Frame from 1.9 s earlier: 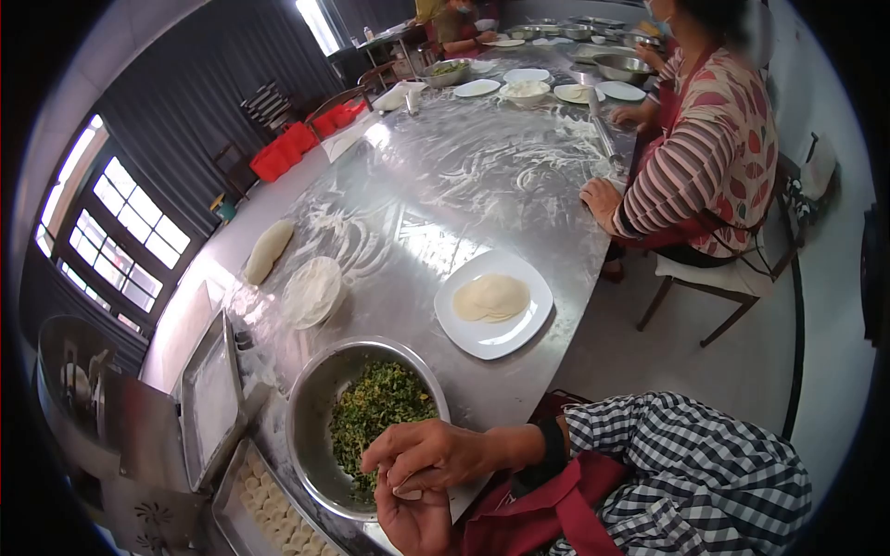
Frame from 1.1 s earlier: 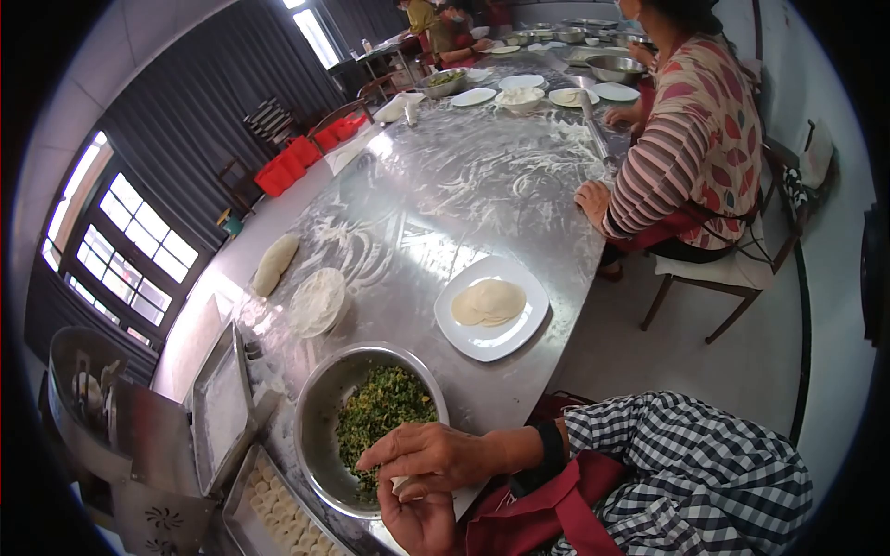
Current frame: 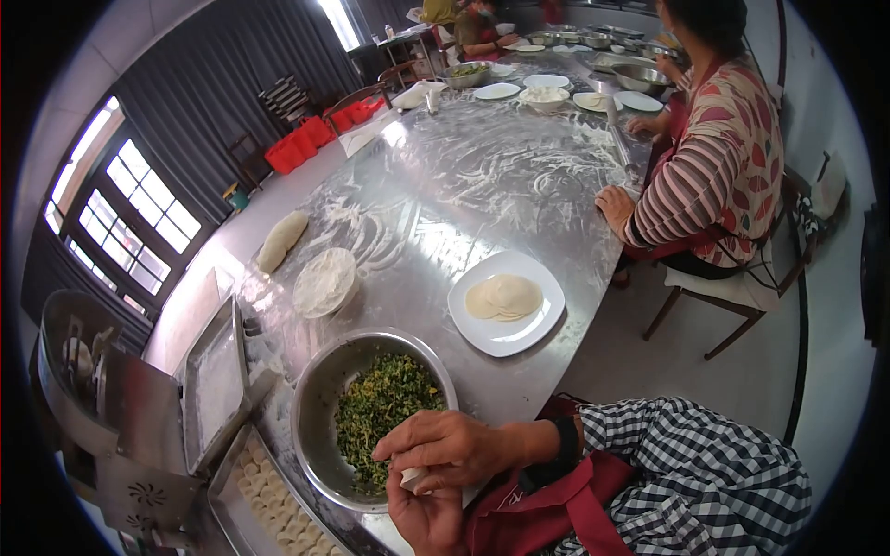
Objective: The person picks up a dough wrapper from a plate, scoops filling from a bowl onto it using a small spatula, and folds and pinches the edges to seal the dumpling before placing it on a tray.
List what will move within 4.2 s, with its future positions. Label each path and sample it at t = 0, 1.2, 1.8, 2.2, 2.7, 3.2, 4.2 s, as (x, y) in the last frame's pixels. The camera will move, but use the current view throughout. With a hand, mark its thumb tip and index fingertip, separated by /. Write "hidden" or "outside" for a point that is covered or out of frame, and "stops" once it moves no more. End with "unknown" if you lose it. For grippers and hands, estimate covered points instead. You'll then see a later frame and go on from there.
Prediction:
pleated dumpling: (413, 478) (419, 478) (428, 482) (422, 479) (431, 486) hidden hidden
left hand: (391, 473)/(394, 452) (385, 471)/(410, 446) (388, 467)/(423, 441) (382, 468)/(413, 436) (393, 473)/(434, 444) (400, 471)/(441, 444) (403, 470)/(446, 443)
right hand: (417, 483)/(407, 473) (422, 486)/(397, 468) (432, 486)/(418, 479) (437, 491)/(425, 481) (445, 490)/(432, 484) (451, 492)/(434, 485) (463, 493)/(435, 490)

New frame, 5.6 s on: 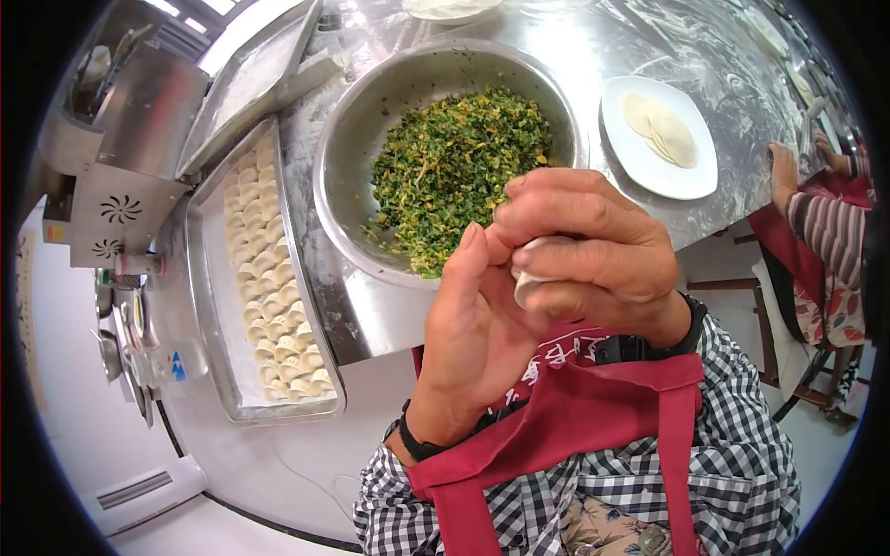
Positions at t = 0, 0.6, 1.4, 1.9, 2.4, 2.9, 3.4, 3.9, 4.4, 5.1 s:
pleated dumpling: (534, 271) (531, 264) (297, 310) (227, 362) (256, 394) stops
left hand: (448, 228)/(537, 212) (451, 226)/(520, 214) (299, 317)/(298, 271) (227, 362)/(225, 350) (253, 398)/(254, 385) (256, 398)/(257, 386) (243, 394)/(236, 377) (384, 344)/(379, 312) (523, 279)/(523, 252) (496, 280)/(512, 252)
right hand: (531, 301)/(531, 259) (526, 314)/(510, 230) (539, 247)/(530, 197) (596, 210)/(581, 186) (588, 209)/(572, 190) (581, 205)/(566, 189) (588, 192)/(575, 178) (679, 135)/(675, 120) (681, 125)/(676, 112) (694, 126)/(688, 116)

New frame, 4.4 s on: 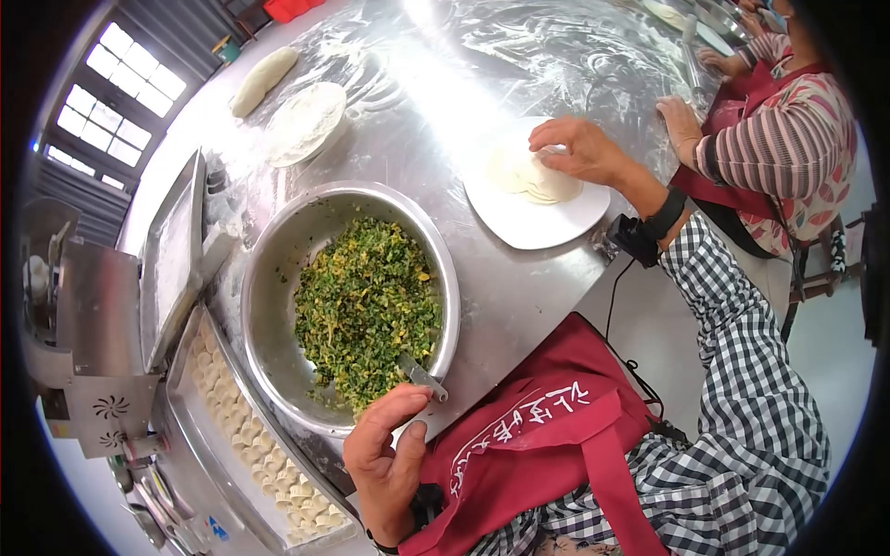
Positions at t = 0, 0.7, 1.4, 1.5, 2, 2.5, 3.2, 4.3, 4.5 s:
round dough wrapper: (547, 172) (540, 183) (398, 442) (381, 434) (383, 438) (357, 438) (343, 441) stops
small metal spatula: (421, 377) (421, 377) (421, 377) (421, 377) (421, 377) (421, 377) (394, 360) (365, 356) (364, 346)
left hand: (423, 422)/(417, 399) (407, 425)/(408, 402) (410, 435)/(383, 406) (380, 441)/(362, 416) (379, 446)/(360, 413) (311, 451)/(334, 406) (325, 448)/(310, 424) (315, 454)/(312, 432) (317, 454)/(312, 432)
right hand: (549, 157)/(539, 147) (559, 156)/(550, 148) (398, 438)/(382, 435) (408, 410)/(391, 403) (391, 429)/(355, 402) (371, 460)/(334, 453) (380, 373)/(371, 369) (346, 375)/(351, 371) (341, 358)/(346, 357)

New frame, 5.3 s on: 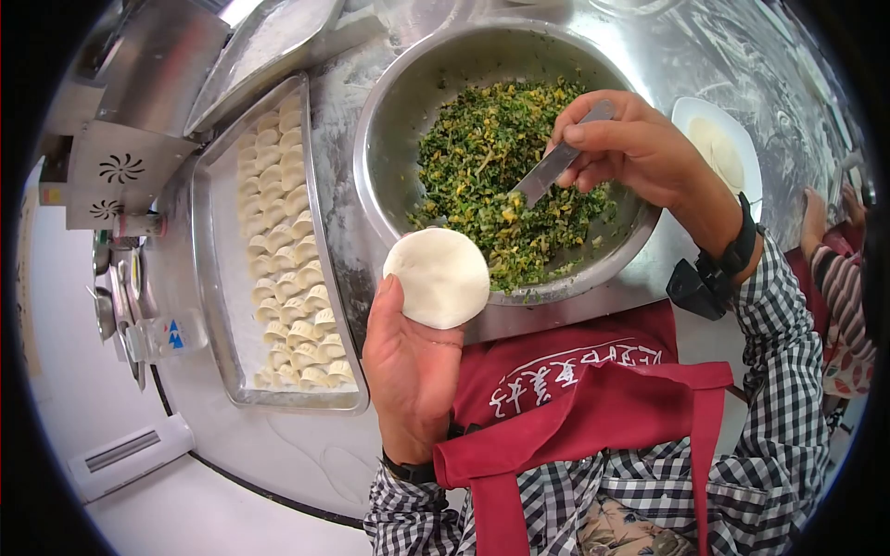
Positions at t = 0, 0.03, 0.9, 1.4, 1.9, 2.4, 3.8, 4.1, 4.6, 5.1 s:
round dough wrapper: (435, 278) (441, 275) (494, 232) (495, 234) (496, 237) (382, 259) (488, 330) stops
small metal spatula: (556, 160) (561, 155) (539, 250) (558, 228) (538, 258) (539, 229) (542, 329) (566, 290) (549, 299) (536, 292)
left hand: (382, 281)/(407, 243) (387, 277)/(411, 239) (441, 222)/(475, 193) unknown
right hand: (571, 132)/(559, 130) (576, 127)/(564, 126) (586, 295)/(579, 276) (618, 265)/(618, 248) (604, 288)/(596, 278) (579, 231)/(570, 217) (600, 341)/(592, 333) (621, 303)/(621, 291) (607, 312)/(604, 302) (594, 307)/(592, 293)

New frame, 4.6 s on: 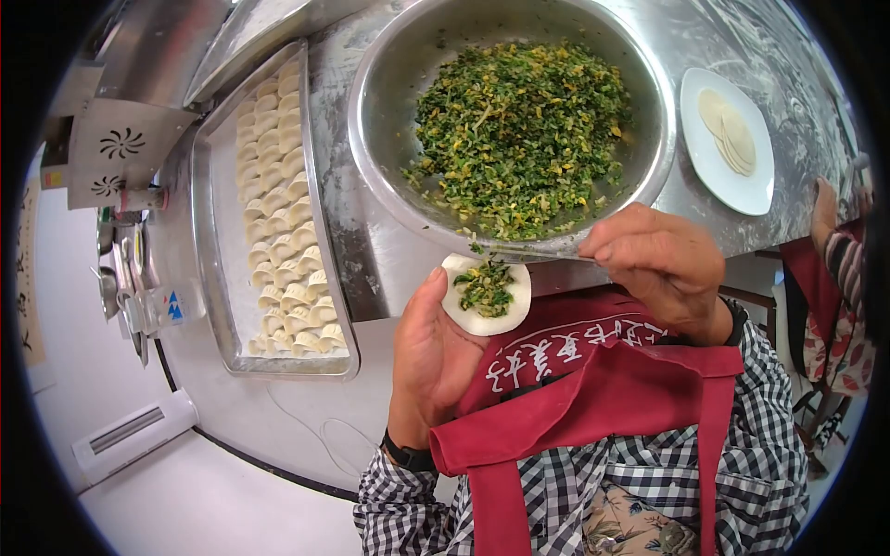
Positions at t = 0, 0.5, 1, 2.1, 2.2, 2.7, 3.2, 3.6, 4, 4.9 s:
round dough wrapper: (487, 293) (481, 291) (476, 292) (484, 297) (488, 297) (495, 308) (501, 263) (517, 242) (524, 241) (522, 235)
small metal spatula: (545, 254) (531, 246) (525, 273) (561, 261) (568, 258) (559, 293) (579, 258) (588, 245) (577, 257) (602, 212)
left hand: (437, 269)/(474, 249) (432, 269)/(469, 247) (427, 269)/(463, 242) (434, 277)/(471, 255) (441, 277)/(475, 252) (447, 290)/(486, 267) (442, 242)/(491, 212) (459, 217)/(507, 191) (469, 211)/(519, 190) (457, 196)/(513, 178)
right hand: (608, 271)/(605, 260) (594, 264)/(592, 249) (586, 294)/(582, 279) (619, 294)/(619, 280) (624, 287)/(624, 273) (627, 307)/(624, 297) (652, 287)/(651, 275) (649, 287)/(654, 275) (642, 296)/(647, 283) (657, 191)/(640, 179)

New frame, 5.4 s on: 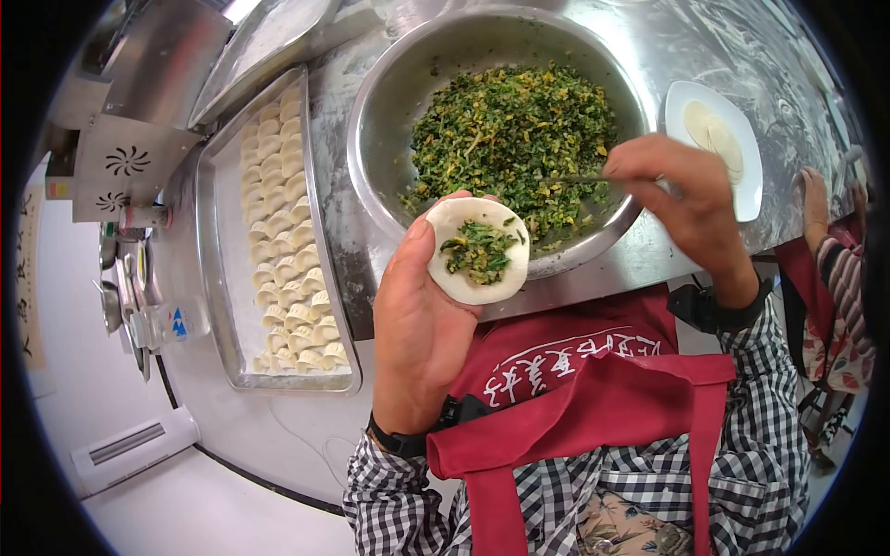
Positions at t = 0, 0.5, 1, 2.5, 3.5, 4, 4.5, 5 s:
round dough wrapper: (477, 250) (507, 248) (551, 252) (542, 245) (545, 246) (550, 253) (555, 256) (557, 260)
small metal spatula: (581, 178) (582, 236) (582, 236) hidden hidden hidden hidden hidden
left hand: (419, 223)/(463, 195) (457, 221)/(493, 190) (520, 223)/(547, 192) (572, 259)/(547, 201) (572, 255)/(542, 183) (570, 268)/(558, 202) (580, 270)/(560, 196) (575, 271)/(565, 199)
right hand: (630, 182)/(621, 170) (587, 284)/(582, 239) (585, 280)/(592, 251) (586, 235)/(611, 220) (569, 241)/(594, 218) (574, 266)/(591, 224) (578, 254)/(592, 239) (575, 251)/(588, 231)

